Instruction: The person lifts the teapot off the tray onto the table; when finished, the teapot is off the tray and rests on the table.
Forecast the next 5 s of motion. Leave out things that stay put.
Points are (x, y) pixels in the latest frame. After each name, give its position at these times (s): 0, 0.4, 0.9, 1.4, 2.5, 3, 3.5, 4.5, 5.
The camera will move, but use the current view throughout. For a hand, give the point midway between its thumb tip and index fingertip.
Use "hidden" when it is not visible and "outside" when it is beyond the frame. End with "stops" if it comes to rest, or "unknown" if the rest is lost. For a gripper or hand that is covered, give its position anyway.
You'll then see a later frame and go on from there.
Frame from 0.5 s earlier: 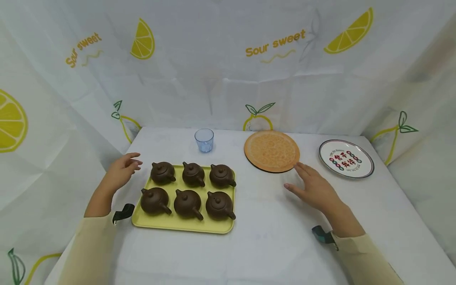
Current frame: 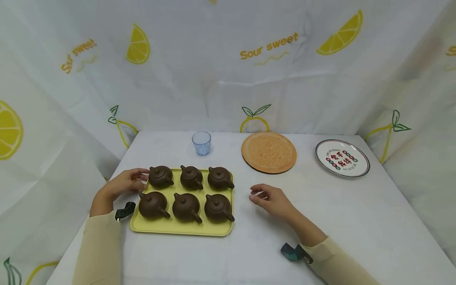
brown clay teapot: (217, 207) (217, 207) (217, 207) (219, 203) (251, 181) stops
right hand: (255, 196) (235, 214) (235, 215) (239, 211) (271, 189) (270, 188) (270, 185) (231, 182) (230, 182)

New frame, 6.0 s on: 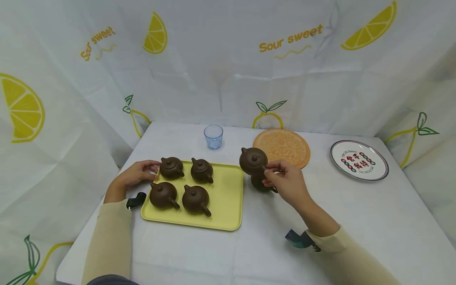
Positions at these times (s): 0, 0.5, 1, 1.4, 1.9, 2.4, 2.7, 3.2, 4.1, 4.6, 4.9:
brown clay teapot: (253, 161) (277, 166) (298, 174) (296, 178) stops
round brown clay teapot: (195, 199) (195, 199) (195, 199) (195, 199) (195, 199) (195, 199) (195, 199) (195, 199) (195, 199) (201, 195) (208, 191)
right hand: (271, 170) (297, 174) (316, 183) (315, 186) (314, 189) (313, 182) (278, 185) (223, 207) (209, 213) (214, 212) (224, 205)

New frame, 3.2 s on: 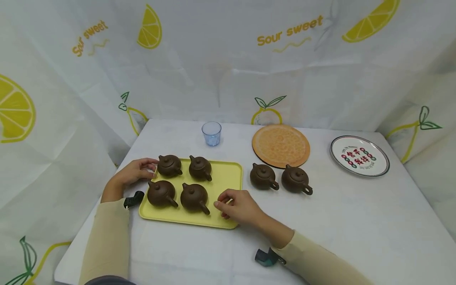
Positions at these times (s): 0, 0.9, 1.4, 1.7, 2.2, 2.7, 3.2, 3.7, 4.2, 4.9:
round brown clay teapot: (194, 197) (193, 197) (199, 193) (207, 189) (229, 179) (265, 176) (304, 176) (328, 181) (335, 186) (335, 187)
right hand: (222, 205) (207, 212) (213, 211) (223, 203) (248, 193) (286, 190) (326, 191) (352, 196) (357, 199) (356, 199)

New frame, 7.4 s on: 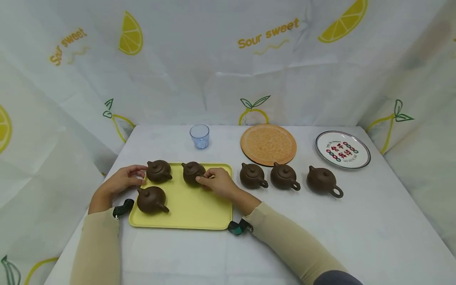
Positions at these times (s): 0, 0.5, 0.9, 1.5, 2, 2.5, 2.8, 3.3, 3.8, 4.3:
brown clay teapot: (194, 173) (201, 180) (222, 191) (247, 207) (250, 208) stops
right hand: (204, 182) (217, 188) (240, 202) (268, 219) (271, 221) (273, 214) (253, 203) (178, 213) (163, 210) (166, 211)

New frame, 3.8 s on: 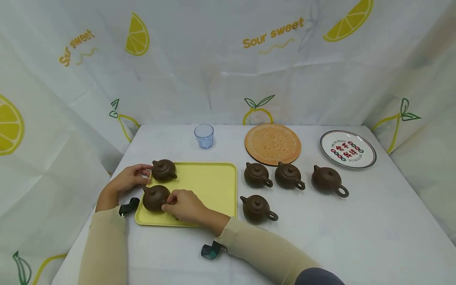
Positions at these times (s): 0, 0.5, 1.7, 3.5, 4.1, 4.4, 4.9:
round brown clay teapot: (156, 198) (159, 196) (247, 180) (295, 212) stops
right hand: (169, 208) (172, 210) (268, 197) unknown

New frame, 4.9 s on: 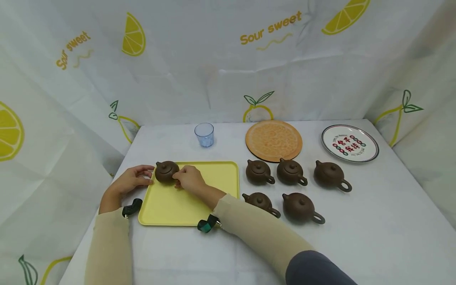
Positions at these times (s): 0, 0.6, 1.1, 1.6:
brown clay teapot: (167, 172) (189, 165) (249, 171) (308, 186)
right hand: (179, 176) (209, 171) (273, 175) (332, 189)

